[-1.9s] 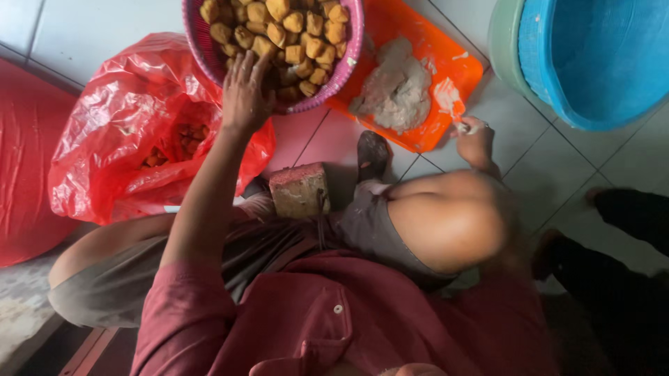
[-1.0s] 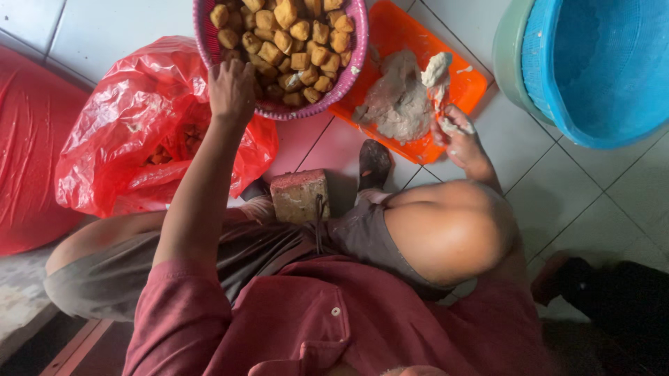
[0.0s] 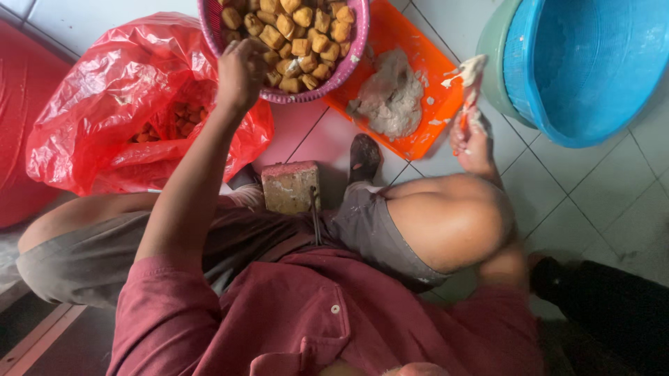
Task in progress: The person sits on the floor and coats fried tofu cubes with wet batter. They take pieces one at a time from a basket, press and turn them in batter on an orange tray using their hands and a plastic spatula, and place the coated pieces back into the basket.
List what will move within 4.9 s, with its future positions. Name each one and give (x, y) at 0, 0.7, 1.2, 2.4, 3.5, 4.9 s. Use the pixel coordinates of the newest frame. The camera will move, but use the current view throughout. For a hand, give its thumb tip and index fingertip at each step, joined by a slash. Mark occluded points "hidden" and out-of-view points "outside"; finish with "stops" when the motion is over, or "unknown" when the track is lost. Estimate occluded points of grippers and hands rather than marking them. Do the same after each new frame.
orange plastic spatula: (469, 94) (505, 2) (461, 27) (447, 40) (433, 48) (413, 115)
fried tofu cube: hidden (428, 79) (392, 20) outside hidden hidden
left hand: (263, 59)/(266, 52) (449, 76)/(435, 65) (381, 24)/(383, 26) (363, 24)/outside outside (236, 71)/(237, 54)
right hand: (476, 108)/(460, 121) (455, 76)/(467, 65) (453, 70)/(436, 80) (466, 67)/(466, 44) (445, 90)/(429, 73) (416, 132)/(411, 134)

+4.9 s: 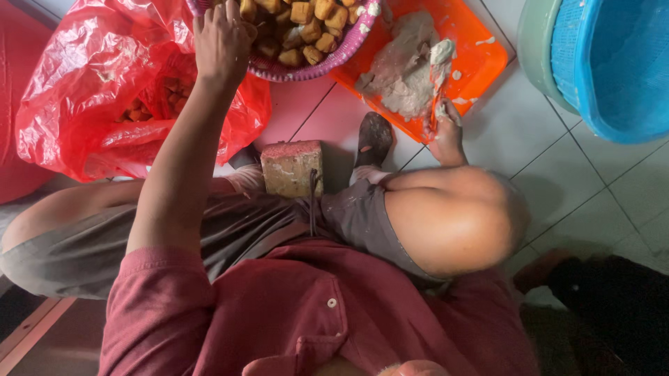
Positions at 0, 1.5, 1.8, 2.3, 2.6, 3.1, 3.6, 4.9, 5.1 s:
orange plastic spatula: (438, 81) outside outside outside outside outside outside outside outside
left hand: (235, 28)/(234, 8) outside (374, 20)/outside outside outside outside outside (388, 110)/(393, 94) (405, 77)/(408, 56)
right hand: (439, 101)/(433, 104) (464, 18)/(432, 21) (484, 4)/outside (474, 16)/outside (476, 12)/outside outside/(459, 11) (536, 16)/(487, 32) (443, 59)/(450, 39) (445, 66)/(455, 41)

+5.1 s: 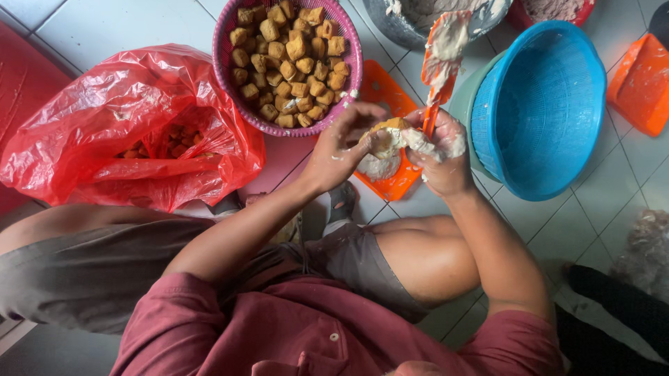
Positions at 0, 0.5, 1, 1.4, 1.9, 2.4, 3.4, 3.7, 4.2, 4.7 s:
orange plastic spatula: (441, 71) (421, 91) (424, 87) (419, 91) (402, 94) (455, 64) (382, 158) (393, 146) (453, 87) (443, 57)
fried tofu cube: (389, 131) (373, 78) (396, 85) (348, 73) outside hidden hidden hidden hidden hidden
left hand: (379, 142)/(380, 129) (374, 89)/(372, 83) (381, 128)/(387, 86) (359, 88)/(354, 59) outside (293, 103)/(285, 81) (233, 108)/(239, 103) (248, 121)/(248, 117) (299, 95)/(293, 87) (378, 126)/(368, 109)
right hand: (407, 136)/(412, 121) (421, 119)/(412, 139) (429, 115)/(432, 86) (436, 111)/(438, 88) (420, 117)/(415, 99) (451, 98)/(430, 95) (379, 159)/(374, 160) (392, 156)/(385, 156) (454, 126)/(449, 128) (400, 119)/(410, 108)

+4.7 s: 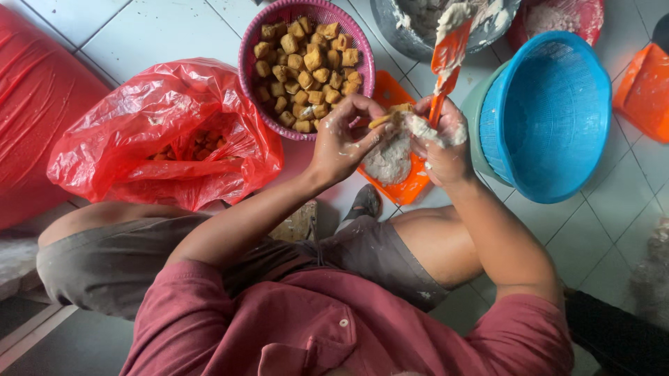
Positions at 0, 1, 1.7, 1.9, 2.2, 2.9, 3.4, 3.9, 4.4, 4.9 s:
orange plastic spatula: (446, 65) (415, 96) (427, 95) (400, 97) (404, 94) (426, 134) (406, 165) (407, 137) (458, 84) (455, 102)
fried tofu cube: (389, 118) (382, 77) (358, 77) (351, 70) (296, 33) hidden hidden hidden hidden hidden
fried tofu cube: hidden hidden hidden hidden hidden hidden hidden hidden (371, 105) (416, 149)
left hand: (388, 127)/(378, 112) (365, 90)/(381, 69) (371, 98)/(361, 74) (355, 85)/(350, 69) (299, 24)/(301, 24) (280, 120)/(281, 108) (272, 124)/(274, 111) (277, 112)/(278, 107) (363, 98)/(371, 95) (412, 158)/(417, 136)
right hand: (408, 121)/(417, 111) (431, 120)/(426, 105) (440, 119)/(439, 102) (421, 127)/(419, 114) (422, 122)/(417, 115) (444, 147)/(442, 142) (399, 169)/(397, 174) (407, 141)/(397, 141) (429, 121)/(436, 121) (423, 152)/(428, 143)

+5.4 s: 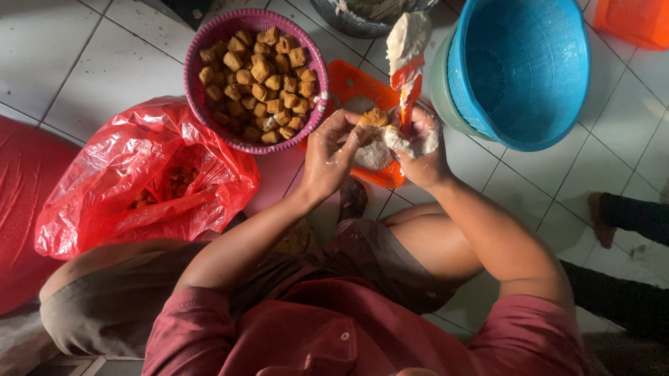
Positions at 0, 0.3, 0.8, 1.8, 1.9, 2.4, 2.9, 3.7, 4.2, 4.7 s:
orange plastic spatula: (408, 73) (407, 71) (395, 97) (405, 85) (404, 81) (432, 71) (440, 78) (389, 84) (369, 102) (376, 94)
fried tofu cube: (373, 120) (369, 135) (330, 96) (268, 63) (244, 68) hidden hidden hidden hidden hidden
fried tofu cube: hidden hidden hidden hidden hidden hidden hidden (348, 129) (317, 104) (340, 108)
left hand: (363, 128)/(368, 127) (359, 141)/(368, 133) (342, 93)/(345, 83) (276, 62)/(278, 50) (250, 51)/(263, 50) (271, 95)/(252, 66) (268, 130)/(268, 122) (347, 132)/(347, 127) (318, 105)/(319, 104) (333, 126)/(330, 75)
right hand: (382, 131)/(386, 123) (394, 138)/(403, 130) (411, 119)/(404, 137) (417, 114)/(410, 102) (419, 111)/(408, 106) (440, 98)/(418, 107) (445, 106)/(426, 113) (367, 143)/(370, 122) (388, 129)/(369, 145) (401, 122)/(390, 101)

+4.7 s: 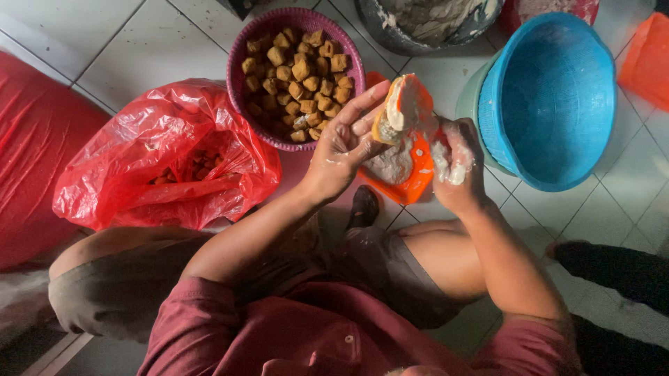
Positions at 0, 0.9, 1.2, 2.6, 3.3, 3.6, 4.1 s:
orange plastic spatula: (420, 113) (403, 118) (410, 117) (409, 155) (386, 120) (417, 106) (399, 66)
fried tofu cube: (388, 122) outside hidden hidden hidden hidden hidden
left hand: (379, 139)/(383, 88) outside outside (278, 138)/(276, 129) (276, 129)/(273, 127) (297, 112)/(292, 108) (367, 109)/(361, 97)
right hand: (439, 144)/(433, 122) (426, 147)/(427, 133) (427, 151)/(422, 139) (406, 162)/(408, 164) (387, 129)/(379, 133) (416, 122)/(406, 128) (376, 109)/(383, 99)

